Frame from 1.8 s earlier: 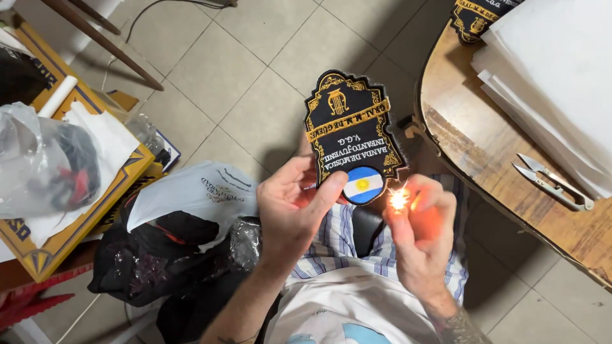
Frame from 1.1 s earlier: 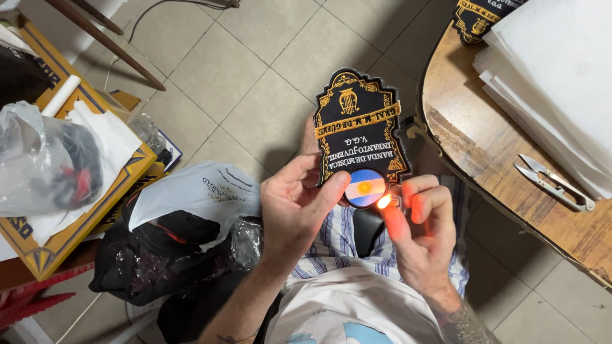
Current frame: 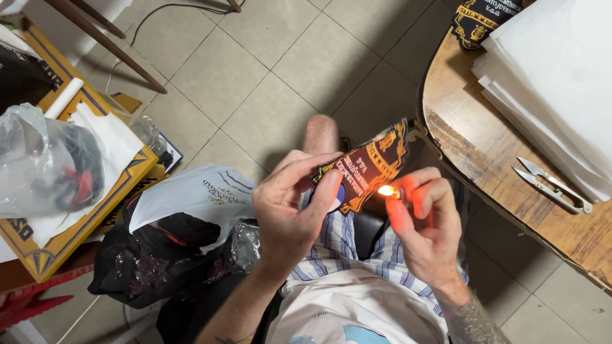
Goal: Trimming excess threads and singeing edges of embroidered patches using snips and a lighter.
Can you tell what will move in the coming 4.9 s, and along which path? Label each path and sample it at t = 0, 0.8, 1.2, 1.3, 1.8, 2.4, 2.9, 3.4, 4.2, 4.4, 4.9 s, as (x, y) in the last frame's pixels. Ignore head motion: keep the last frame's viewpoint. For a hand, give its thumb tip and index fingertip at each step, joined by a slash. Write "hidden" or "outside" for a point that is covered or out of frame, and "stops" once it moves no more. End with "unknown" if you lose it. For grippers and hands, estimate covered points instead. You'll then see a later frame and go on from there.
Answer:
black embroidered flag patch: (365, 168) (368, 171) (365, 171) (364, 171) (355, 184) (343, 185) (349, 190) (349, 189) (340, 185) (341, 177) (344, 184)
small lighter: (400, 195) (385, 204) (403, 192) (392, 199) (434, 202) (407, 198) (392, 213) (408, 215) (406, 213) (416, 210) (392, 212)
left hand: (334, 172)/(340, 158) (332, 171)/(337, 158) (329, 173)/(335, 161) (329, 173)/(335, 161) (323, 176)/(328, 167) (354, 186)/(351, 189) (358, 191)/(347, 208) (356, 190)/(341, 205) (357, 188)/(350, 184) (358, 186)/(348, 167) (363, 191)/(353, 172)
right hand: (390, 205)/(415, 218) (383, 212)/(409, 227) (399, 202)/(425, 217) (391, 203)/(417, 222) (395, 185)/(398, 186) (410, 210)/(426, 215) (391, 219)/(414, 236) (389, 222)/(407, 201) (414, 216)/(416, 204) (412, 218)/(433, 228) (394, 219)/(420, 228)

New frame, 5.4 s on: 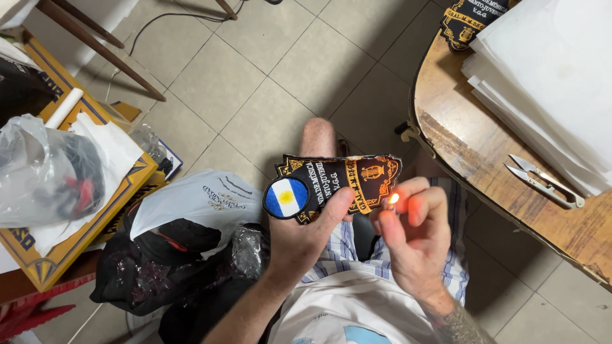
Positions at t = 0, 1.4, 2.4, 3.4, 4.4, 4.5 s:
black embroidered flag patch: (335, 186) (333, 176) (334, 167) (342, 162) (354, 176) (358, 181)
small lighter: (389, 207) (403, 209) (379, 215) (388, 208) (411, 208) (418, 209)
left hand: (350, 194)/(341, 176) (368, 191)/(357, 183) (355, 187)/(358, 180) (354, 183)/(334, 200) (360, 196)/(314, 217) (364, 203)/(317, 218)
right hand: (388, 217)/(414, 224) (389, 192)/(378, 186) (371, 223)/(395, 236) (381, 215)/(407, 228) (385, 219)/(404, 195) (383, 202)/(388, 198)

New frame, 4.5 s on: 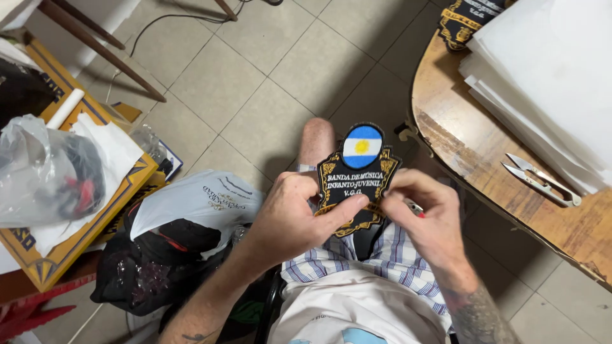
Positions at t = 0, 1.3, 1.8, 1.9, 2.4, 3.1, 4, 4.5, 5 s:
black embroidered flag patch: (356, 180) (358, 173) (359, 176) (359, 175) (368, 186) (362, 169) (361, 165) (359, 163) (357, 161)
small lighter: (415, 207) (392, 208) (414, 180) (422, 172) (428, 209) (424, 163) (421, 161) (367, 165) (361, 168)
left hand: (361, 201)/(314, 216) (332, 181)/(344, 199) (334, 185)/(342, 205) (332, 185)/(342, 202) (336, 203)/(363, 205) (338, 208)/(359, 184) (334, 209)/(354, 180) (335, 208)/(358, 187) (332, 207)/(352, 176)
right hand: (380, 201)/(386, 197) (388, 215)/(411, 224) (403, 187)/(434, 196) (418, 182)/(446, 189) (391, 198)/(389, 197) (415, 171)/(443, 180) (400, 171)/(436, 179) (364, 179)/(393, 192) (357, 177)/(379, 193)

